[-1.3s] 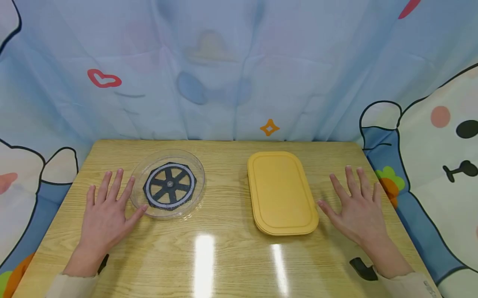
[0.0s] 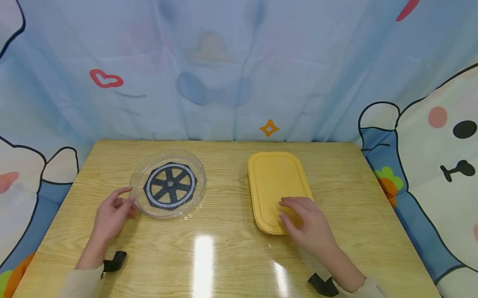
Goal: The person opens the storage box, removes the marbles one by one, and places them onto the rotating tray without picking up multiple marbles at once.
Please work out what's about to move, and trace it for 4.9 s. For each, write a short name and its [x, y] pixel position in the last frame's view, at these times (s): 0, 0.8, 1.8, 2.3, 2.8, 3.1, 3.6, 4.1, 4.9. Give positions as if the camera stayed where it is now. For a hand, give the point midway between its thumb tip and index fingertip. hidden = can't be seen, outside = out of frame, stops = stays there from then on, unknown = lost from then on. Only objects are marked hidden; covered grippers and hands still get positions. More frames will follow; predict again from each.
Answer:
yellow plastic lid: [281, 192] [282, 189] [278, 178] [282, 174] [288, 165] [305, 162] [329, 163] [336, 175] [333, 182]
right hand: [292, 208] [271, 212] [267, 201] [276, 194] [295, 186] [329, 174] [374, 172] [382, 183] [374, 196]

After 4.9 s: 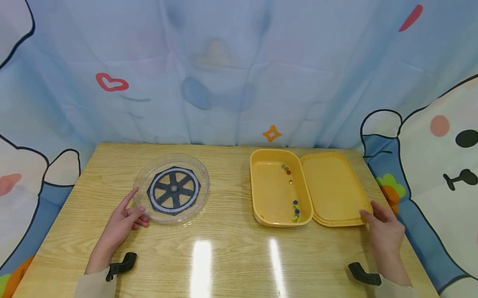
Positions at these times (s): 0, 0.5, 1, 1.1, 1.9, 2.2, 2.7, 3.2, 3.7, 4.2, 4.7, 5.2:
green glass marble: [284, 166] [284, 166] [284, 166] [284, 166] hidden hidden [257, 164] [256, 176] [256, 174] [255, 173] [255, 171] [256, 168]
right hand: [377, 203] [356, 183] [312, 161] [308, 159] [289, 166] [286, 166] [281, 165] [268, 170] [266, 171] [267, 174] [267, 176] [269, 169]

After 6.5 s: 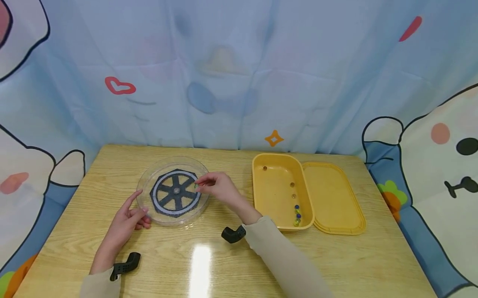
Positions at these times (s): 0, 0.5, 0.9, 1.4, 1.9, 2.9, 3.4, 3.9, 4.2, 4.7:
green glass marble: [196, 185] [196, 187] [175, 212] stops
red glass marble: [265, 168] [265, 168] [265, 168] [265, 168] [265, 168] [264, 170] [263, 166] [240, 163] [229, 169] [226, 171]
right hand: [211, 186] [211, 184] [233, 170] [274, 158] [278, 162] [275, 171] [274, 164] [253, 162] [243, 167] [239, 170]

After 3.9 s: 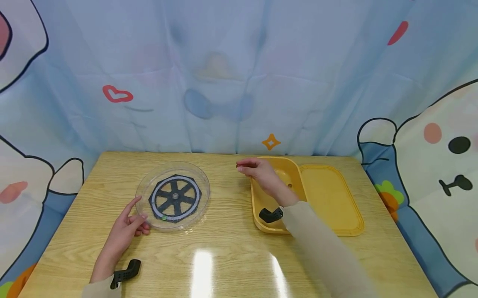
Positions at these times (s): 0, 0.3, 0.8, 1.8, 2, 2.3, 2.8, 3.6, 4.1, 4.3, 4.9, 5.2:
red glass marble: [238, 166] [227, 172] [223, 174] [219, 177] [218, 177] [216, 178] [205, 183] [202, 182] [189, 199] stops
right hand: [250, 165] [241, 170] [236, 173] [232, 175] [232, 175] [230, 176] [220, 181] [217, 180] [241, 164] [257, 161] [268, 180] [269, 193]

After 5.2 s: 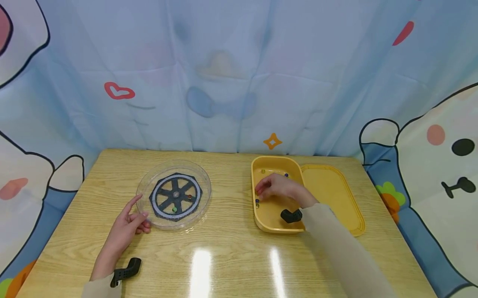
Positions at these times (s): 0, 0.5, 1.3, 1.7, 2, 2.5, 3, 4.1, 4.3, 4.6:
blue glass marble: [257, 200] [257, 200] [257, 197] [257, 197] [257, 195] [258, 183] [248, 172] [187, 192] [187, 192] [167, 224]
right hand: [270, 193] [270, 200] [269, 194] [269, 194] [269, 193] [270, 182] [261, 171] [204, 191] stops

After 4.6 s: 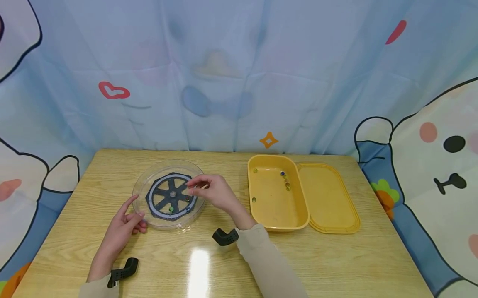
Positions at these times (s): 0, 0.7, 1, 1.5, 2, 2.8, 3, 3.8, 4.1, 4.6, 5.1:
olive green glass marble: [254, 199] [254, 199] [254, 199] [254, 199] [254, 199] [255, 197] [257, 191] [237, 183] [220, 186] [197, 190] [188, 191]
right hand: [203, 187] [250, 162] [267, 164] [272, 184] [268, 197] [267, 194] [269, 188] [250, 183] [233, 186] [212, 188] [203, 189]

